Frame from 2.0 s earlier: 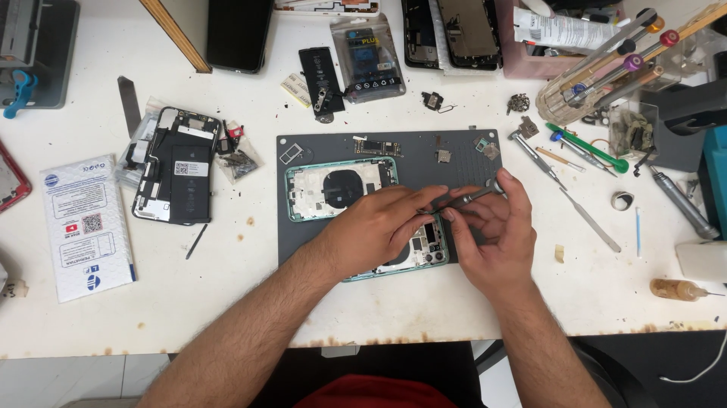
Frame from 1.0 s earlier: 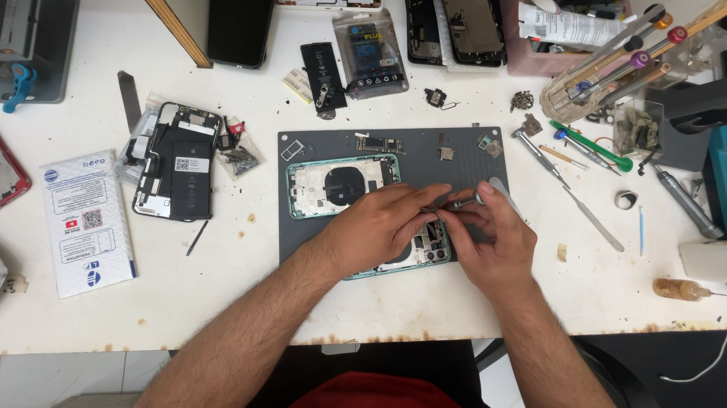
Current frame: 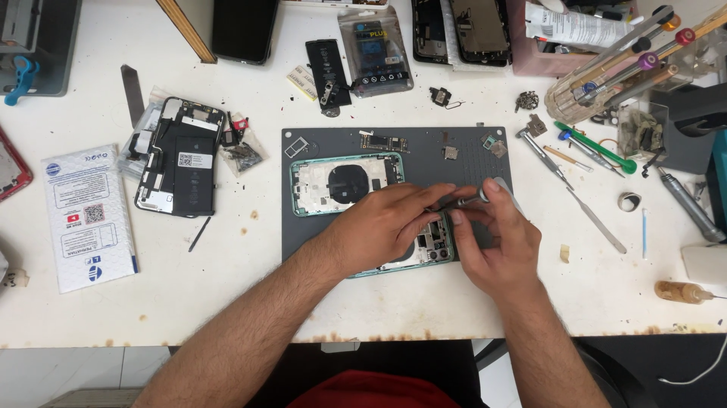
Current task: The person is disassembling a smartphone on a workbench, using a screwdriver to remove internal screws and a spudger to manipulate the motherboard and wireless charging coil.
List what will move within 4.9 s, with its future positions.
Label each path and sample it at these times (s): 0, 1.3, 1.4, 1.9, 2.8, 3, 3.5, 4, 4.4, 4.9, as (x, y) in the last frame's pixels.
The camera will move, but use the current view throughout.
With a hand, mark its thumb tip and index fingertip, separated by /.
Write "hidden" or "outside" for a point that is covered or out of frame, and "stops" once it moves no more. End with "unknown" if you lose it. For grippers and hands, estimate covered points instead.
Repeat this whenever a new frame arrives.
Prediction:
silver precision screwdriver: (470, 199) (471, 201) (472, 201) (478, 198) (545, 190) (550, 189) (560, 210) stops
black spudger: hidden hidden hidden hidden (317, 104) (322, 108) (398, 158) (535, 118) (524, 112) (512, 116)
left hand: (435, 217)/(452, 187) (429, 211)/(446, 179) (429, 211)/(445, 178) (429, 208)/(443, 176) (318, 118)/(336, 104) (320, 122)/(340, 101) (388, 167)/(402, 146) (345, 217)/(349, 145) (337, 220)/(346, 157) (336, 228)/(339, 157)
right hand: (464, 217)/(492, 179) (461, 216)/(492, 184) (456, 214)/(490, 178) (463, 213)/(516, 175) (553, 205)/(551, 183) (556, 202)/(553, 180) (416, 168)/(416, 141) (577, 107)/(547, 114) (575, 111)/(537, 109) (537, 110)/(520, 109)

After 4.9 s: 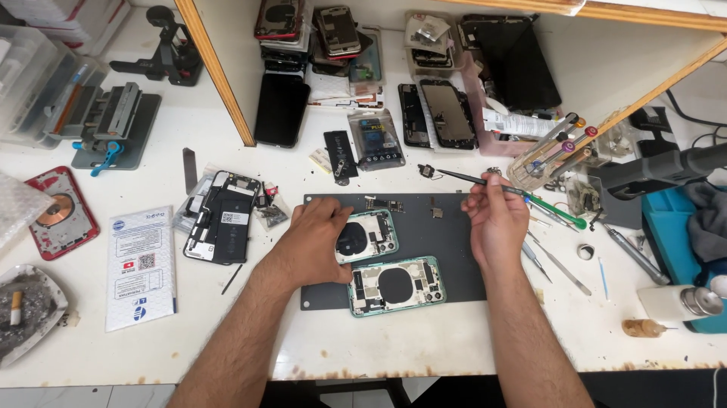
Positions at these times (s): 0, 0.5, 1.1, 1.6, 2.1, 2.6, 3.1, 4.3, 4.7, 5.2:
green phone housing with black coil: (357, 237) (357, 227) (351, 220) (345, 209) (359, 212) (369, 220) (367, 227) (390, 239) (375, 231) (370, 229)
green phone housing with components: (395, 286) (395, 286) (395, 286) (391, 287) (403, 286) (153, 274) (120, 277) (134, 275) stops
black spudger: (477, 181) (534, 204) (562, 247) stops
metal tweezers: (563, 270) (563, 270) (563, 270) (563, 270) (563, 270) (563, 270) (563, 270) (531, 237) (388, 184) (368, 200)
left hand: (346, 269)/(348, 212) (357, 260)/(347, 200) (349, 231)/(358, 196) (330, 187)/(352, 182) (363, 212)/(368, 189) (384, 225)/(385, 192) (360, 210)/(372, 201) (365, 193)/(417, 212) (347, 188)/(381, 191) (341, 185)/(371, 187)
right hand: (494, 177)/(482, 177) (531, 210)/(535, 199) (572, 255)/(576, 243) (402, 316)/(393, 255) (419, 331)/(384, 252) (188, 271)/(121, 253) (159, 321)/(97, 291) (539, 256)/(539, 237) (401, 198)/(392, 184) (384, 210)/(380, 200)

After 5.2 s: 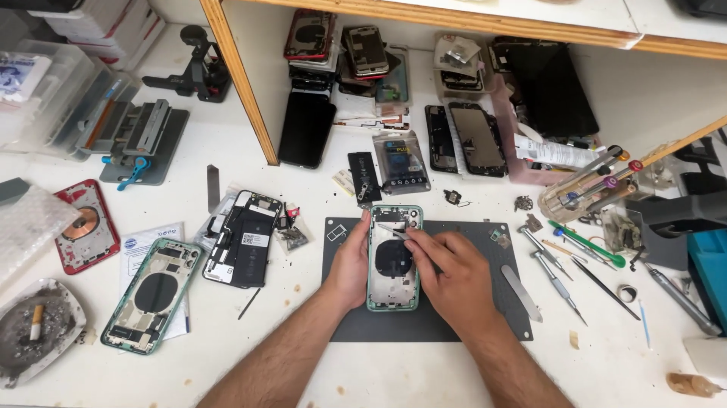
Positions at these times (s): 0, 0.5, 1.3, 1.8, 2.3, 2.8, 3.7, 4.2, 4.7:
metal tweezers: (395, 231) (397, 233) (397, 232) (401, 234) (417, 228) (462, 208) (435, 224) (437, 240) (439, 238)
left hand: (366, 211)/(396, 213) (370, 216)/(387, 213) (371, 217)/(391, 213) (374, 215)/(400, 214) (373, 212)/(396, 211) (368, 208)/(414, 221) (374, 221)/(395, 213) (383, 220)/(398, 211) (388, 220)/(414, 216)
right hand: (412, 241)/(408, 232) (412, 244)/(408, 232) (411, 241)/(407, 230) (412, 240)/(407, 230) (424, 237)/(423, 223) (471, 224)/(463, 215) (412, 243)/(428, 223) (419, 235)/(420, 228) (419, 237)/(418, 230)

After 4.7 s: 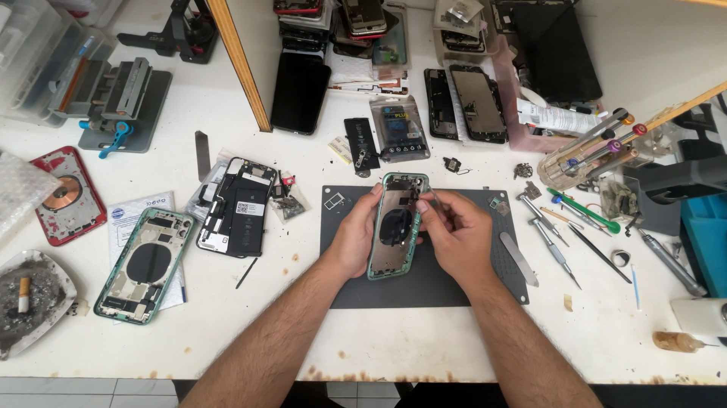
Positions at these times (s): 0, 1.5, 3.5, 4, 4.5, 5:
green phone housing with black coil: (396, 227) (397, 233) (390, 238) stops
metal tweezers: (438, 204) (436, 210) hidden (608, 282) (582, 277) (593, 277)
left hand: (387, 186)/(412, 183) (386, 187)/(420, 195) (372, 192)/(415, 202) (367, 196)/(410, 209) (367, 198)/(413, 212) (370, 195)/(415, 212)
right hand: (417, 204)/(417, 197) (417, 209)/(421, 200) outside/(576, 401) (615, 304)/(612, 289) (592, 299)/(595, 280) (596, 298)/(600, 282)

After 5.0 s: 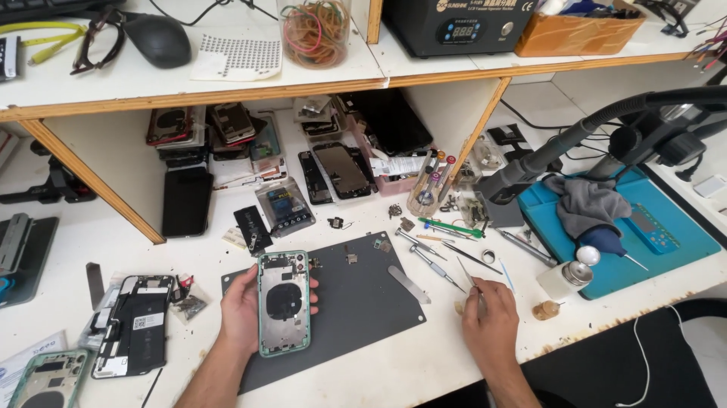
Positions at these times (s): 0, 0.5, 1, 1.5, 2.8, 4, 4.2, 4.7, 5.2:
green phone housing with black coil: (284, 303) (282, 304) (288, 297) (287, 302) (293, 304) (314, 319) stops
blue-capped screwdriver: (450, 233) (450, 233) (450, 233) (450, 233) (455, 217) (345, 307) (347, 305) (352, 299) (355, 298)
left hand: (257, 268)/(306, 269) (255, 269)/(305, 271) (260, 264)/(305, 264) (264, 264)/(309, 269) (285, 271)/(316, 272) (307, 290)/(324, 272) (306, 291)/(324, 273) (303, 285)/(325, 271) (295, 283)/(322, 266)
right hand: (476, 293)/(475, 278) (470, 293)/(469, 280) (472, 290)/(472, 275) (453, 254)/(451, 241) (457, 220)/(457, 216) (334, 300)/(322, 287) (332, 301)/(322, 287) (334, 301)/(326, 284) (338, 301)/(332, 280)

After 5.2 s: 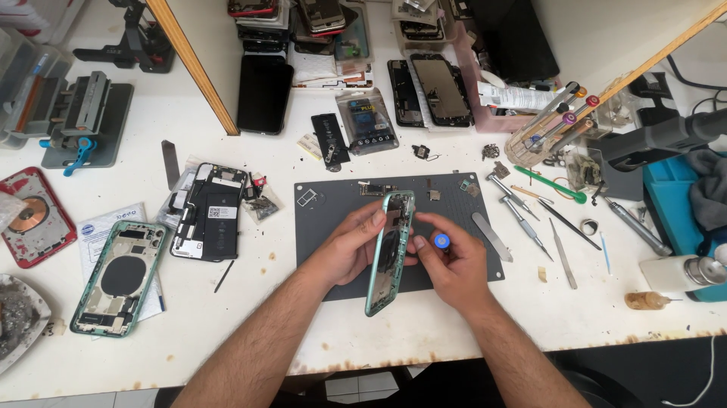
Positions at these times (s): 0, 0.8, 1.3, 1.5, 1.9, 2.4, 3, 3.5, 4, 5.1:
green phone housing with black coil: (390, 252) (395, 251) (384, 238) (383, 240) (383, 240) (384, 239) (380, 239) (379, 239) (388, 241) (394, 219)
blue-capped screwdriver: (442, 244) (463, 245) (452, 248) (450, 254) (438, 260) (438, 261) (438, 266) (437, 270) (438, 264) (517, 216)
left hand: (386, 214)/(410, 200) (391, 219)/(421, 214) (386, 219)/(393, 225) (402, 224)/(407, 218) (401, 225)/(399, 217) (406, 221)/(408, 207) (403, 223)/(393, 204) (405, 224)/(389, 209) (407, 233)/(396, 206) (390, 228)/(397, 198)
right hand: (420, 242)/(418, 218) (415, 246)/(419, 222) (408, 248)/(417, 214) (410, 249)/(419, 217) (408, 248)/(414, 217) (410, 248)/(417, 216) (405, 252)/(414, 219) (405, 252)/(412, 220) (413, 248)/(417, 223) (524, 199)/(500, 196)

